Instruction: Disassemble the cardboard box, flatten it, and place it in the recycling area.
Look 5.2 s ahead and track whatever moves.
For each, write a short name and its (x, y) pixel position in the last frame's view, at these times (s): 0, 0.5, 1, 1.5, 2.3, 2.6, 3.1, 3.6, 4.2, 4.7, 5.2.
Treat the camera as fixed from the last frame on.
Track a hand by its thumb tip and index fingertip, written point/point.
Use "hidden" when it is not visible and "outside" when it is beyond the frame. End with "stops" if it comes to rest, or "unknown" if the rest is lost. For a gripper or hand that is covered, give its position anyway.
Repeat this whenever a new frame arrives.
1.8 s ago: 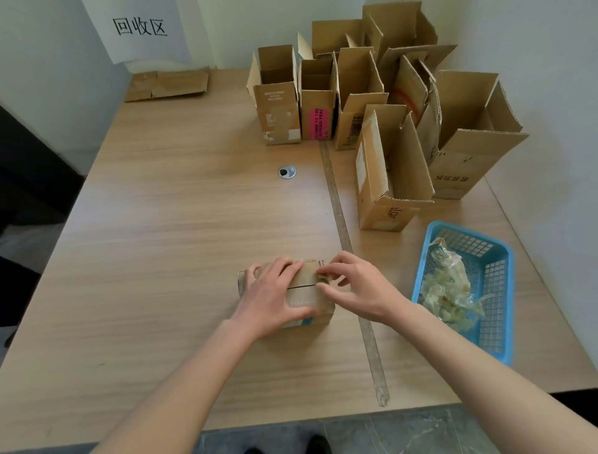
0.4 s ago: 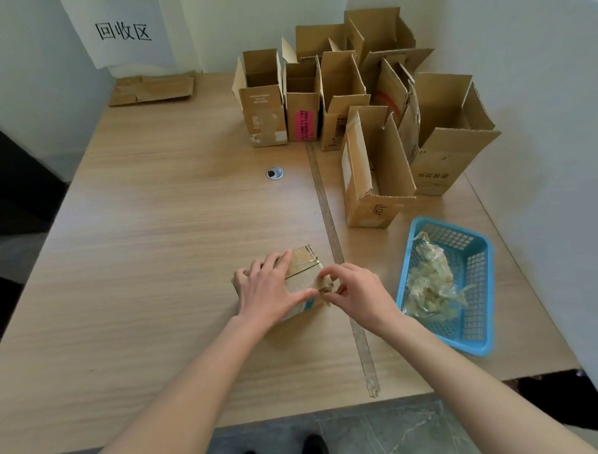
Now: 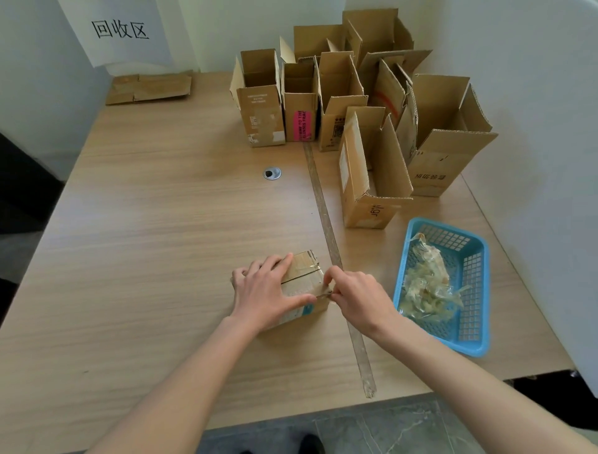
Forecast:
small cardboard box with blue and white label: (283, 290) (296, 291) (312, 295) (310, 297) (312, 298) (314, 301) (312, 300) (311, 292) (306, 291) stops
small scrap of clear tape: (327, 291) (411, 292) (412, 280) hidden hidden hidden hidden hidden hidden hidden hidden
left hand: (317, 294)/(290, 251) (328, 300)/(302, 254) (344, 310)/(319, 263) (341, 313)/(321, 262) (342, 315)/(326, 265) (340, 320)/(329, 267) (331, 322)/(327, 267) (314, 312)/(317, 257) (327, 317)/(322, 255) stops
right hand: (329, 291)/(327, 280) (411, 293)/(410, 290) (428, 290)/(415, 284) (343, 291)/(336, 279) (358, 295)/(351, 290) (355, 291)/(349, 285) (360, 298)/(348, 280) (345, 286)/(341, 267) (333, 282)/(333, 272) (332, 279)/(331, 276) (331, 276)/(329, 275)

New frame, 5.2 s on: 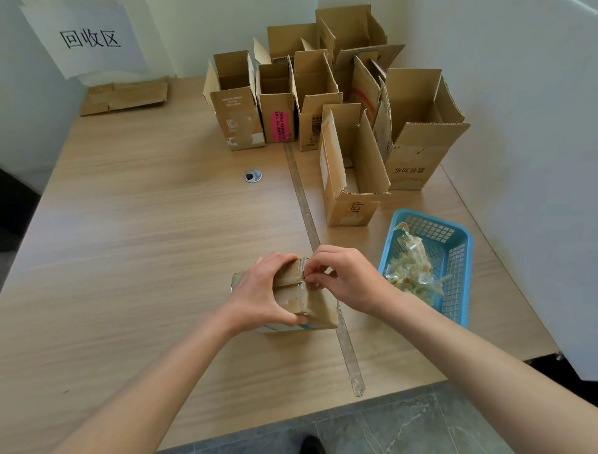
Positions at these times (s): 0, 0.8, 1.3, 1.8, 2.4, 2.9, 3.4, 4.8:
small cardboard box with blue and white label: (285, 296) (286, 290) (284, 291) (284, 290) (272, 287) (271, 289) (272, 297) (297, 314)
long strip of clear tape: (301, 283) (303, 273) (303, 275) (303, 273) (307, 281) (306, 299) (283, 298) (285, 288)
left hand: (307, 322)/(302, 260) (307, 312)/(301, 252) (306, 315)/(302, 256) (305, 314)/(300, 253) (303, 324)/(312, 262) (313, 309)/(303, 253) (293, 334)/(292, 256) (271, 350)/(277, 257)
right hand: (309, 276)/(307, 275) (316, 273)/(310, 261) (313, 272)/(311, 271) (316, 268)/(315, 273) (334, 283)/(319, 272) (317, 303)/(316, 307) (293, 308)/(287, 309) (293, 278)/(287, 272)

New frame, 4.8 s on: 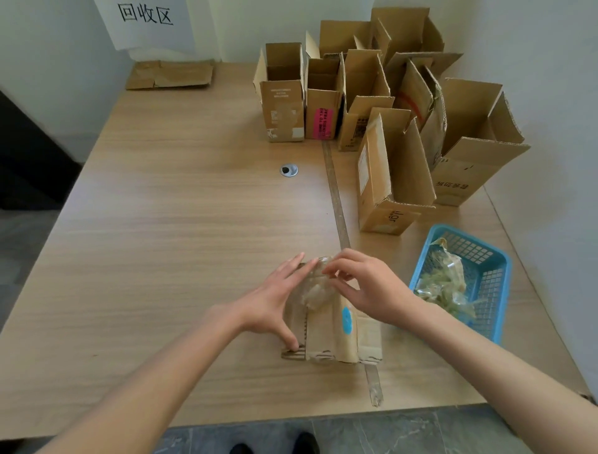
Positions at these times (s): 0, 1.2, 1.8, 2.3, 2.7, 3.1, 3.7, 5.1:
small cardboard box with blue and white label: (329, 316) (357, 312) (322, 299) (309, 298) (295, 296) (293, 298) (291, 302) (290, 310)
long strip of clear tape: (319, 288) (352, 272) (376, 272) (339, 281) (370, 276) (341, 282) (329, 307) (337, 301)
left hand: (299, 348)/(315, 257) (363, 313)/(336, 271) (299, 321)/(314, 254) (331, 314)/(320, 251) (305, 311)/(306, 251) (302, 313)/(308, 255) (297, 315)/(306, 259) (291, 325)/(309, 272)
right hand: (330, 280)/(325, 273) (362, 261)/(363, 264) (408, 242)/(404, 243) (351, 299)/(336, 293) (410, 275)/(410, 276) (439, 260)/(425, 250) (331, 317)/(334, 312) (340, 306)/(340, 280)

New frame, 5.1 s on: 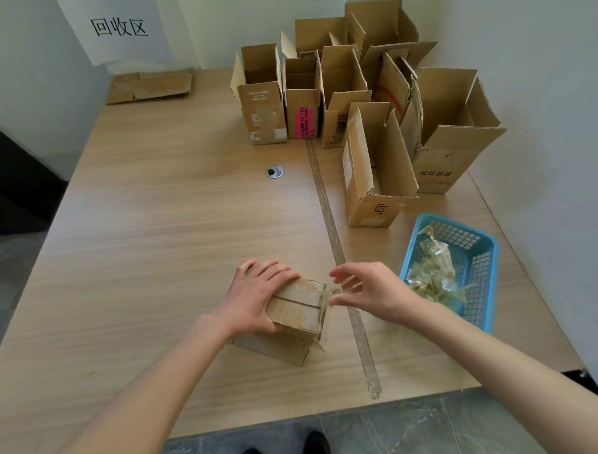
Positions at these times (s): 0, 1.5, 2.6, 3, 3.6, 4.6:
small cardboard box with blue and white label: (282, 311) (275, 310) (276, 310) (277, 311) (298, 306) (300, 307)
long strip of clear tape: (328, 298) (333, 293) (331, 294) (367, 264) (450, 261) hidden
left hand: (284, 326)/(298, 271) (318, 317)/(311, 289) (318, 321)/(312, 292) (317, 320)/(312, 292) (344, 309)/(335, 281) (348, 301)/(336, 265)
right hand: (330, 302)/(329, 276) (334, 275)/(332, 277) (333, 294)/(328, 298) (381, 264)/(373, 266) (460, 290)/(467, 287) (369, 303)/(361, 284)

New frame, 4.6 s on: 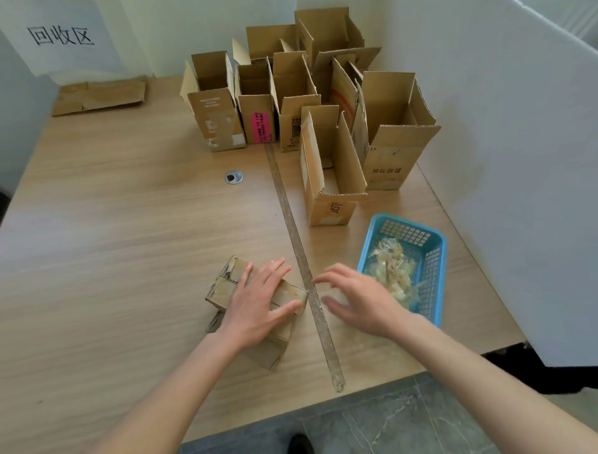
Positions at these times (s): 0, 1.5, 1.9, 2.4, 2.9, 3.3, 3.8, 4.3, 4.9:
small cardboard box with blue and white label: (256, 309) (235, 272) (206, 226) (217, 271) (186, 290) (189, 293) (186, 290) (183, 286) (180, 294)
left hand: (302, 298)/(291, 264) (187, 261)/(177, 242) (149, 237)/(146, 208) (176, 328)/(181, 296) (164, 297)/(149, 273) (183, 309)/(176, 281) (192, 306)/(182, 281) (186, 298)/(181, 276) (169, 309)/(132, 284)
right hand: (322, 298)/(315, 280) (272, 250)/(270, 233) (264, 214)/(243, 206) (266, 289)/(246, 263) (202, 317)/(201, 293) (198, 312)/(197, 273) (196, 298)/(197, 270) (199, 287)/(196, 261) (201, 301)/(211, 264)

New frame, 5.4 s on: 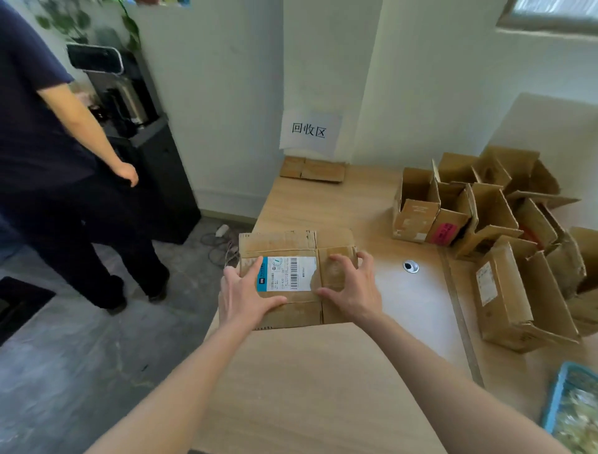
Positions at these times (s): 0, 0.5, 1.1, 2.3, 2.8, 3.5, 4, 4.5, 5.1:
small cardboard box with blue and white label: (297, 278) (185, 189) (227, 151) (307, 161) (309, 167) stops
left hand: (289, 295)/(255, 252) (176, 207)/(150, 159) (217, 160)/(211, 126) (302, 163)/(297, 156) (307, 172)/(308, 163) (311, 159)/(313, 153) (305, 160)/(317, 142) (315, 184)/(336, 155) (459, 348)/(467, 289)
right hand: (316, 289)/(333, 255) (210, 207)/(238, 173) (238, 167)/(263, 153) (316, 165)/(326, 163) (314, 168)/(323, 162) (310, 166)/(319, 161) (315, 172)/(335, 158) (331, 206)/(371, 191) outside

